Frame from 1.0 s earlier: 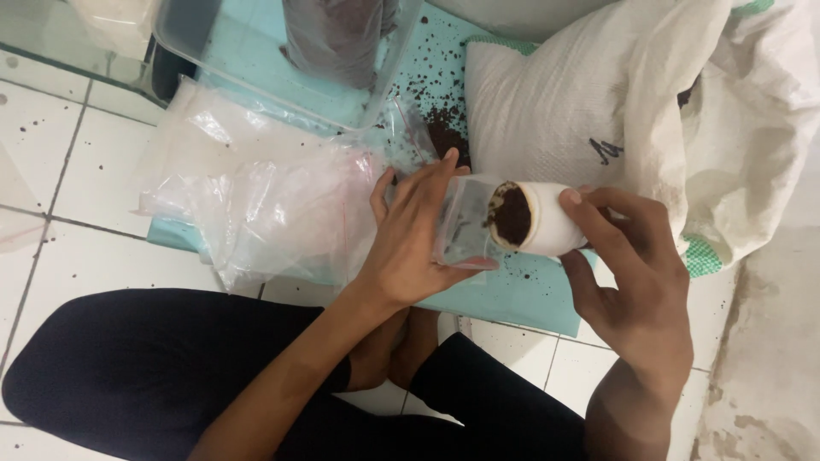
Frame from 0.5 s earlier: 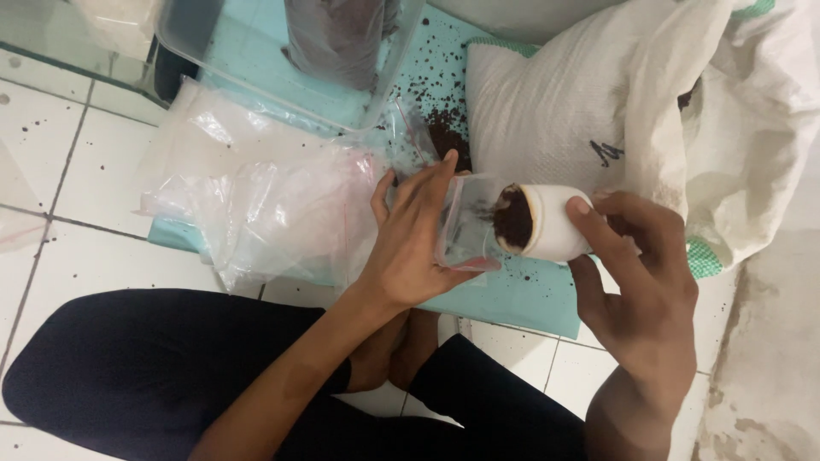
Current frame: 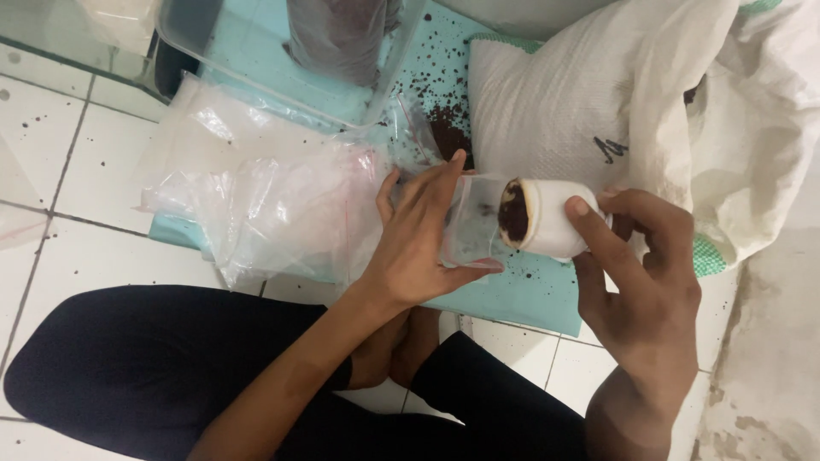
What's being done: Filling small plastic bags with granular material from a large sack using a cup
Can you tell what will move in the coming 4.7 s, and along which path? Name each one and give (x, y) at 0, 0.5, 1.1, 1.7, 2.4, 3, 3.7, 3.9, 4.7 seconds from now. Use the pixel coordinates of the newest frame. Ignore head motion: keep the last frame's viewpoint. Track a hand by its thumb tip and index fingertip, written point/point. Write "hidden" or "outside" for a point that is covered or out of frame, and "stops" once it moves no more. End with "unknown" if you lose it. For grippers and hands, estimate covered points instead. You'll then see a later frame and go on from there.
white plastic scoop cup: (551, 218) (529, 216) (498, 222) (490, 220) (506, 209) (496, 235) (587, 248) (783, 164) (652, 84)
small clear zip bag: (470, 223) (464, 221) (459, 212) (453, 204) (450, 214) (467, 180) (475, 206) (487, 207) (496, 196)
left hand: (502, 269)/(456, 158) (498, 255)/(452, 156) (491, 254)/(461, 160) (466, 247)/(449, 166) (488, 255)/(470, 163) (446, 190)/(459, 158) (448, 193)/(430, 168) (451, 209)/(436, 180) (471, 203)/(449, 174)
right hand: (606, 234)/(577, 207) (572, 225)/(540, 212) (521, 250)/(526, 235) (505, 254)/(534, 230) (511, 253)/(563, 231) (486, 289)/(547, 265) (610, 292)/(615, 252) (738, 213)/(801, 189) (639, 109)/(644, 54)

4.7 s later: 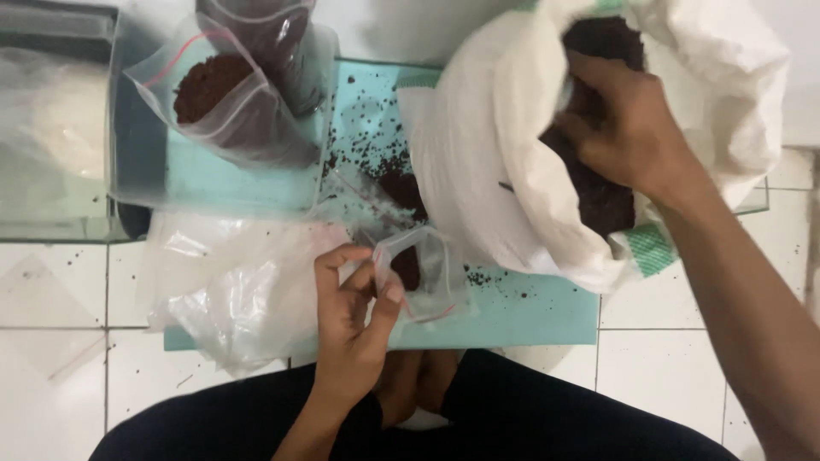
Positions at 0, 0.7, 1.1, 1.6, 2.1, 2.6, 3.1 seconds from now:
white plastic scoop cup: (570, 97) (631, 82) (603, 111) (594, 122) (594, 85) (687, 211) (428, 300)
small clear zip bag: (420, 271) (405, 282) (400, 282) (388, 284) (384, 288) (390, 294) (376, 295)
left hand: (394, 288)/(370, 262) (380, 298)/(353, 254) (377, 298)/(347, 250) (366, 298)/(336, 247) (361, 302)/(336, 251) (360, 308)/(343, 262) (364, 312)/(346, 261)
right hand: (566, 124)/(551, 70) (606, 149)/(639, 54) (605, 155)/(607, 71) (627, 144)/(610, 100) (560, 138)/(570, 65) (665, 231)/(690, 152) (423, 350)/(426, 270)

